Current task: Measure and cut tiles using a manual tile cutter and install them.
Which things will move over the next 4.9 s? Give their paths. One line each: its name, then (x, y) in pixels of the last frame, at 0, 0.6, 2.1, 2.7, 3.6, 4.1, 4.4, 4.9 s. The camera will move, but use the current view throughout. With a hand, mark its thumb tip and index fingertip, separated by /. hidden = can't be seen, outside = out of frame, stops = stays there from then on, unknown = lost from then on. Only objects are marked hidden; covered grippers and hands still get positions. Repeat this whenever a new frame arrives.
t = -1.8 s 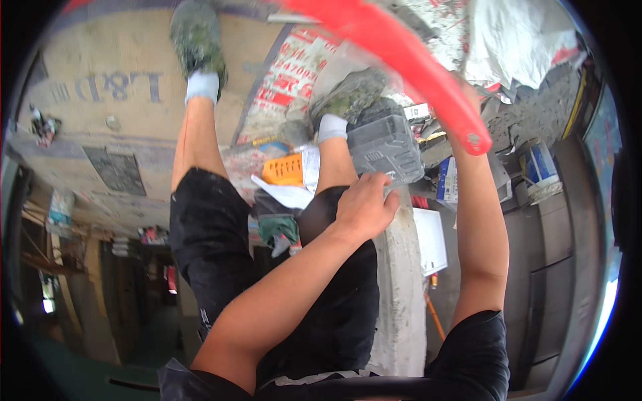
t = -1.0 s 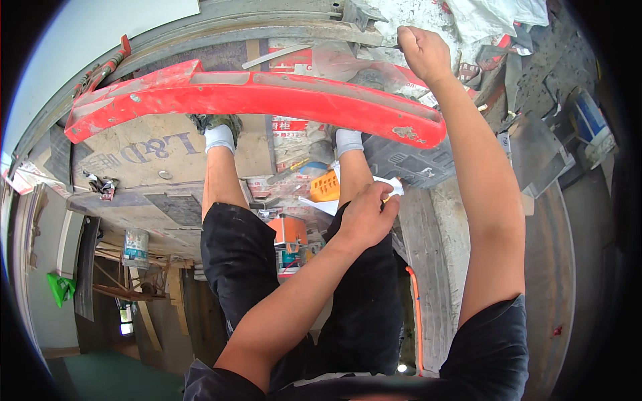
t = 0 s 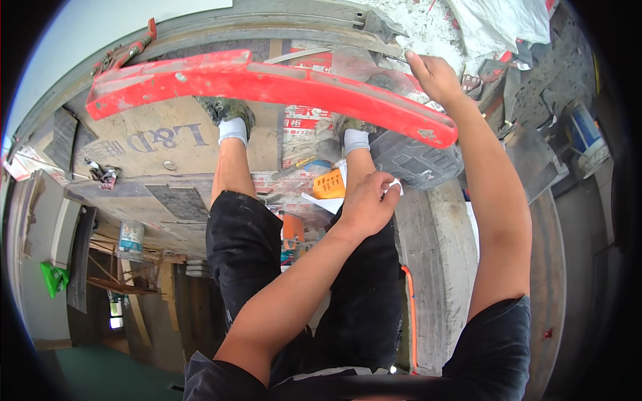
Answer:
steel open-end wrench: hidden hidden hidden (411, 58) (416, 54) (419, 52) (417, 55) (423, 63)
left hand: (396, 189)/(388, 182) (397, 189)/(391, 182) (412, 183)/(404, 175) (395, 189)/(390, 183) (397, 185)/(392, 179) (392, 182)/(389, 178) (388, 180)/(386, 177) (386, 176)/(384, 173)
right hand: (408, 55)/(416, 73) (411, 58)/(426, 72) (440, 107)/(444, 106) (417, 62)/(421, 58) (410, 60)/(409, 60) (390, 56)/(390, 57) (391, 57)/(393, 61) (394, 64)/(393, 62)

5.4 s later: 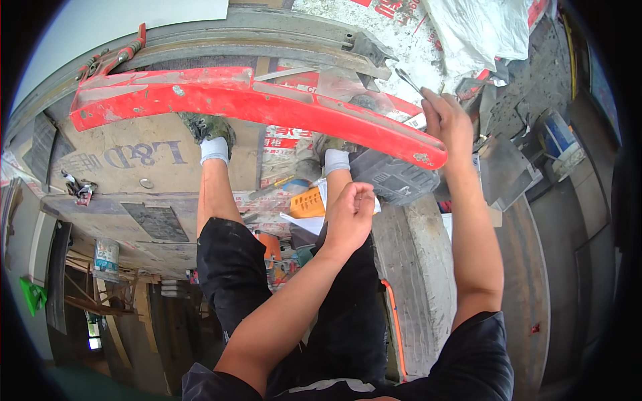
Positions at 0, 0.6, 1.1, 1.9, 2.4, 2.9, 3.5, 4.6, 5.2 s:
steel open-end wrench: (411, 83) (400, 71) (397, 75) (397, 70) (397, 73) (383, 63) (391, 65) (394, 63) (408, 73)
right hand: (428, 104)/(427, 92) (411, 84)/(402, 73) (424, 91)/(411, 78) (418, 80)/(409, 69) (419, 90)/(412, 77) (382, 71)/(380, 65) (400, 69)/(396, 64) (401, 71)/(395, 62) (427, 88)/(424, 80)

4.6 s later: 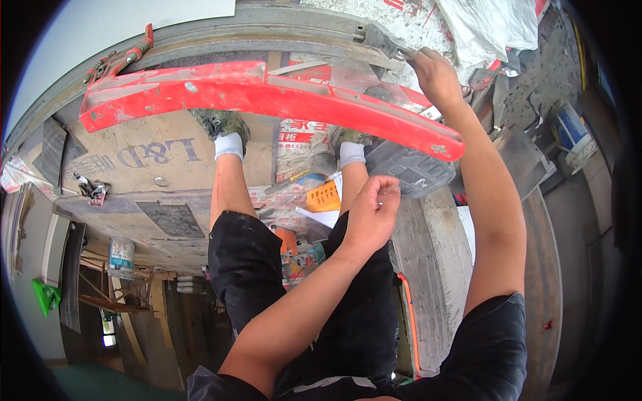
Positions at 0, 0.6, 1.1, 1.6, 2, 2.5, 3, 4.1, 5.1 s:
steel open-end wrench: (406, 54) (421, 65) (412, 56) (414, 64) (418, 69) (406, 55) (409, 63) (407, 62) (410, 55)
left hand: (397, 189)/(395, 185) (399, 185)/(399, 182) (399, 188)/(399, 183) (404, 189)/(404, 186) (402, 189)/(402, 186) (403, 187)/(403, 185) stops
right hand: (413, 62)/(407, 54) (441, 79)/(437, 71) (418, 63)/(413, 54) (439, 84)/(431, 72) (430, 78)/(425, 69) (421, 65)/(414, 55) (422, 76)/(422, 75) (424, 78)/(419, 65) (416, 61)/(414, 57)

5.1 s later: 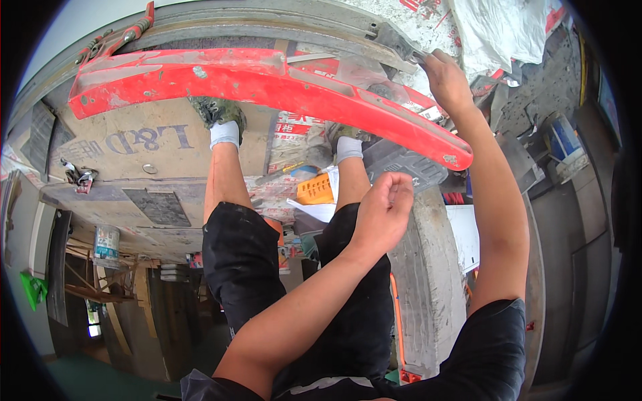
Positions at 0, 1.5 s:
steel open-end wrench: (419, 57) (408, 82)
right hand: (424, 64)/(422, 59) (422, 96)/(426, 96)

